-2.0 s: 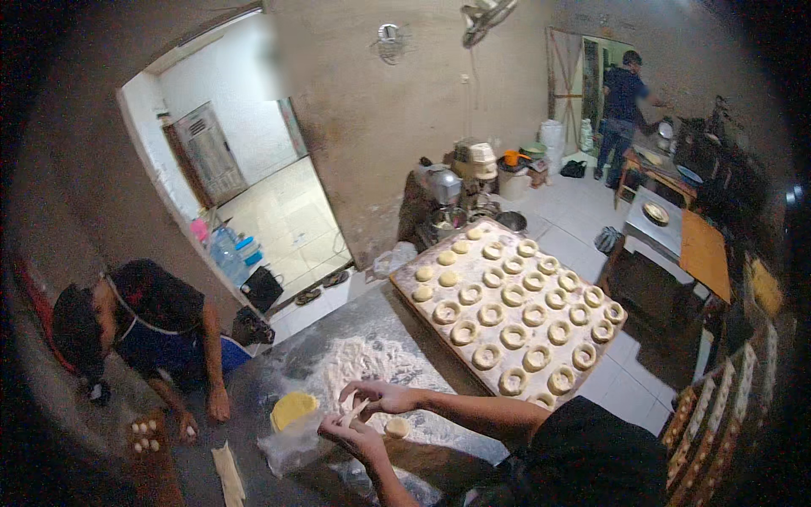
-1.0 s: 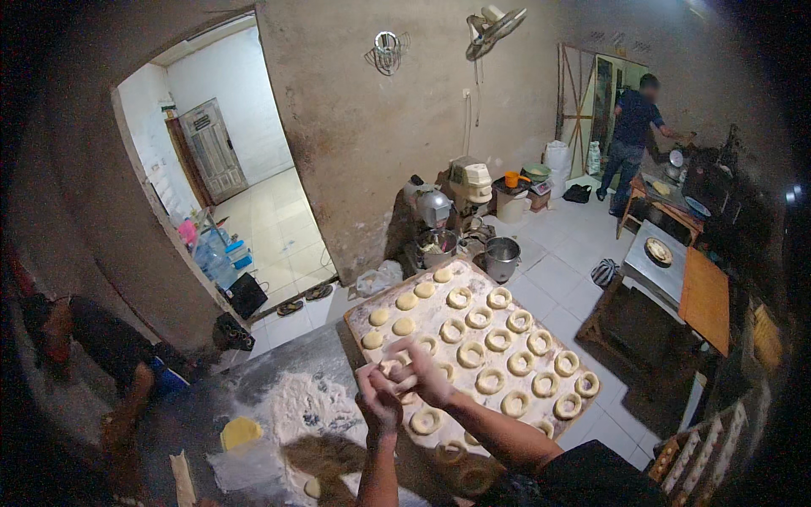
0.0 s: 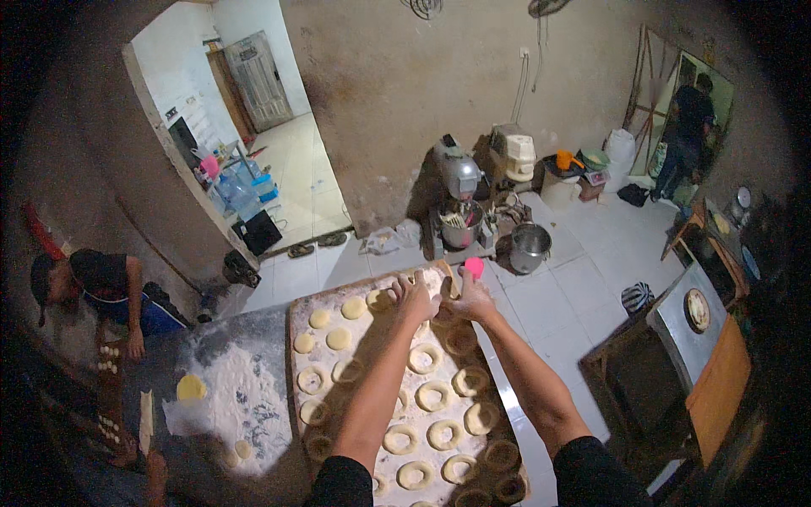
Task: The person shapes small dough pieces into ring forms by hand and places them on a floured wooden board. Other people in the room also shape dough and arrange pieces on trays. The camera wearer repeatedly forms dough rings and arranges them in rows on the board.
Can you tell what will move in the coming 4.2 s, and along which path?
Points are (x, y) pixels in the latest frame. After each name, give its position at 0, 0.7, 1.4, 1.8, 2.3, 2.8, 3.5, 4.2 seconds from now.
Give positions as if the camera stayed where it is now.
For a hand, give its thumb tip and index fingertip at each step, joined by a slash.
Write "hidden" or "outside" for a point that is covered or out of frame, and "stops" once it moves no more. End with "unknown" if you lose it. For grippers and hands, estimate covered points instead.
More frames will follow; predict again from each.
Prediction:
small dough piece: (445, 290) (411, 316) (409, 321) stops
small dough piece: (404, 284) (404, 284) (399, 278) (259, 374) (237, 415) (257, 469) stops
small dough piece: (379, 299) (379, 299) (371, 293) (253, 413) (237, 440) (243, 449) (270, 442) (414, 298)
left hand: (436, 296)/(414, 268) (400, 325)/(384, 297) (383, 289)/(379, 277) (272, 419)/(266, 405) (242, 440)/(241, 435) (240, 456)/(237, 448) (262, 437)/(275, 428) (393, 291)/(396, 288)
right hand: (443, 299)/(466, 266) (425, 330)/(416, 316) (400, 279)/(404, 272) (268, 379)/(261, 369) (242, 422)/(240, 411) (245, 442)/(238, 419) (262, 437)/(268, 409) (426, 288)/(415, 268)

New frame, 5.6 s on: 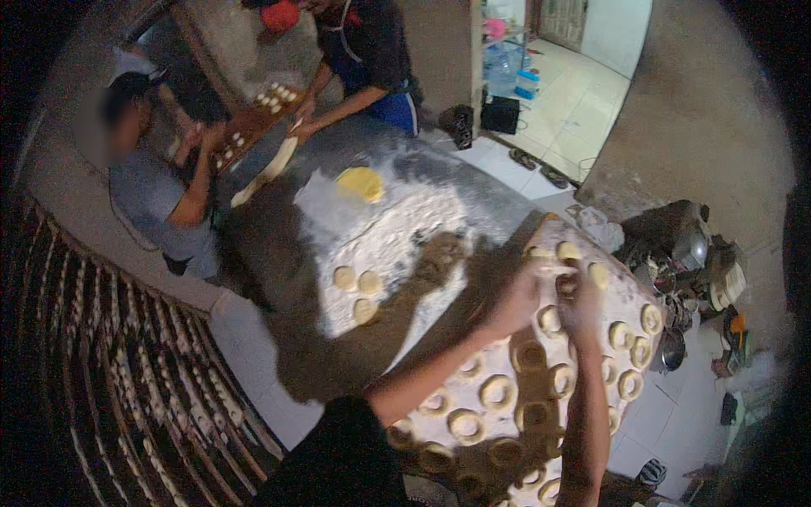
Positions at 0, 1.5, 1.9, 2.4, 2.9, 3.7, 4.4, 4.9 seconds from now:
small dough piece: (369, 283) (309, 265) (405, 305) (620, 292) (599, 294) (588, 304) stops
small dough piece: (526, 252) (526, 252) (526, 252) (526, 252) (526, 252) (526, 252) (521, 239) (403, 240)
small dough piece: (558, 278) (558, 278) (558, 278) hidden hidden hidden (594, 282) (465, 251)
left hand: (536, 286)/(541, 269) (308, 260)/(325, 251) (413, 291)/(422, 292) (609, 285)/(602, 288) (600, 257)/(590, 234) (574, 278)/(578, 242) (548, 254)/(539, 226) (421, 249)/(417, 234)
right hand: (549, 291)/(558, 271) (318, 271)/(339, 253) (413, 309)/(442, 280) (638, 320)/(639, 287) (616, 279)/(642, 274) (596, 302)/(620, 280) (580, 287)/(589, 277) (468, 251)/(469, 232)

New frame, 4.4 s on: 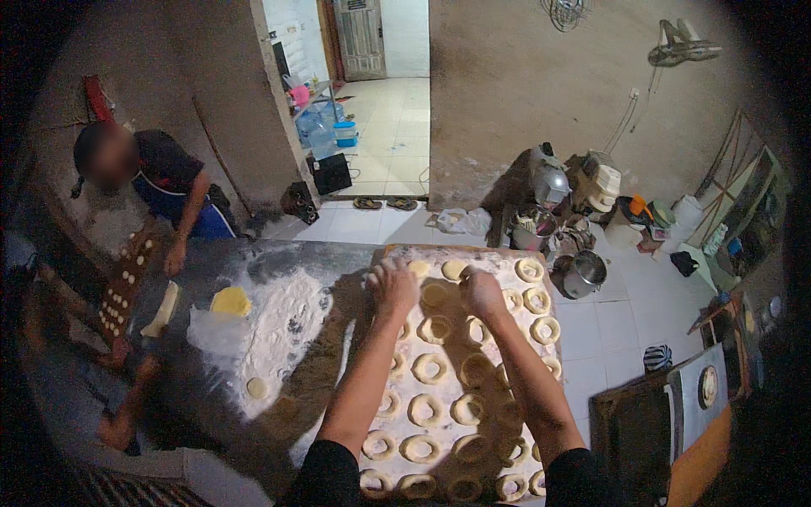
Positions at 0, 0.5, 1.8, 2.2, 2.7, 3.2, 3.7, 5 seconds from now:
small dough piece: (285, 406) (285, 406) (285, 406) (285, 406) (285, 406) (285, 406) (285, 406) (268, 408)
small dough piece: (384, 280) (290, 329) (235, 368) (304, 364) (431, 315) (445, 279) (448, 296) (430, 296)
small dough piece: (469, 279) (352, 311) hidden hidden (256, 357) stops
left hand: (418, 279)/(399, 260) (310, 329)/(302, 319) (227, 358)/(243, 346) (310, 352)/(319, 343) (417, 291)/(423, 286) (440, 253)/(429, 247) (432, 298)/(419, 264) (268, 410)/(264, 397)
right hand: (461, 288)/(465, 276) (346, 313)/(339, 297) (264, 350)/(270, 331) (322, 352)/(328, 335) (450, 289)/(443, 275) (447, 246)/(467, 240) (450, 292)/(464, 262) (259, 403)/(263, 370)

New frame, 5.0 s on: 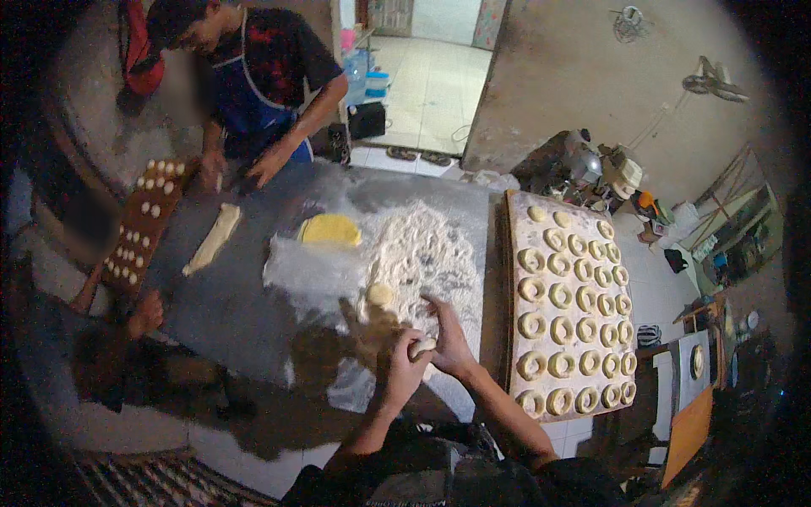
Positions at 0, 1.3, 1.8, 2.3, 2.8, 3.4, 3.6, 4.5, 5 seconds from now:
small dough piece: (422, 347) (569, 263) (549, 221) (515, 234) (521, 233) (529, 232) stops
small dough piece: (536, 213) (536, 213) (535, 212) (535, 212) (534, 211) (406, 295) (394, 292) (443, 288) (536, 272)
small dough piece: (561, 218) (561, 218) (561, 218) (561, 218) (568, 226) (413, 258) (405, 270) (423, 315) (423, 315)
left hand: (423, 350)/(418, 334) (559, 246)/(558, 243) (548, 210)/(542, 197) (506, 236)/(492, 202) (548, 218)/(540, 205) (422, 301)/(416, 293) (409, 291)/(397, 281) (430, 285)/(423, 269) (514, 264)/(512, 263)
right hand: (418, 342)/(429, 301) (582, 239)/(563, 232) (568, 203)/(549, 196) (525, 234)/(539, 205) (562, 221)/(566, 217) (407, 269)/(406, 249) (408, 273)/(406, 257) (445, 295)/(442, 262) (541, 257)/(526, 237)

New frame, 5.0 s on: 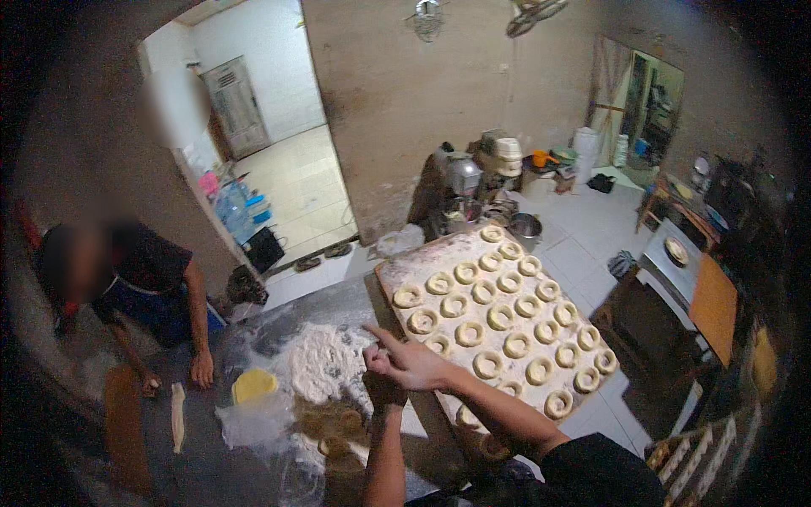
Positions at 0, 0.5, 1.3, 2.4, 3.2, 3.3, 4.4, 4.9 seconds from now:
small dough piece: (320, 407) (320, 407) hidden (301, 436) (315, 417) (322, 413) (438, 253) (431, 241)
small dough piece: (383, 361) (435, 268) (393, 273) stops
left hand: (378, 353)/(384, 349) (411, 263)/(415, 266) (388, 276)/(360, 265) (320, 431)/(311, 429) (315, 415)/(301, 408) (314, 409)/(309, 401) (431, 260)/(432, 265) (420, 228)/(419, 236)
right hand: (392, 338)/(376, 324) (440, 239)/(422, 238) (393, 274)/(399, 249) (312, 424)/(310, 414) (330, 378)/(326, 384) (330, 388)/(327, 378) (446, 253)/(434, 249) (435, 222)/(424, 225)

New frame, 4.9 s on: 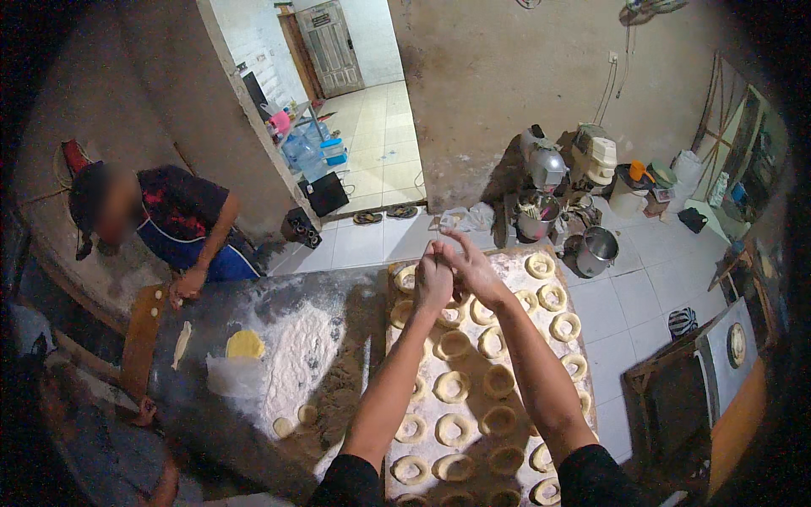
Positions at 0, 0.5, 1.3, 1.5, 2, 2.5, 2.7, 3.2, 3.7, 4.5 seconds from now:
small dough piece: (446, 264) (448, 268) (439, 280) (439, 280) (439, 280) (439, 280) (439, 280) (439, 280) (439, 280) hidden
small dough piece: (308, 414) (308, 414) (306, 428) (306, 431) (301, 446) (295, 437) (353, 416) (481, 307) (489, 264) (462, 271)
left hand: (441, 242)/(443, 248) (438, 277)/(420, 250) (310, 431)/(311, 428) (318, 433)/(313, 427) (309, 453)/(308, 444) (283, 427)/(300, 419) (355, 412)/(362, 400) (459, 282)/(464, 280) (472, 233)/(472, 239) (459, 270)/(431, 245)
right hand: (456, 242)/(451, 237) (454, 274)/(470, 237) (311, 423)/(308, 412) (310, 434)/(316, 424) (310, 435)/(311, 416) (304, 437)/(311, 409) (348, 417)/(364, 390) (486, 270)/(479, 266) (511, 222)/(487, 223) (464, 267)/(480, 234)

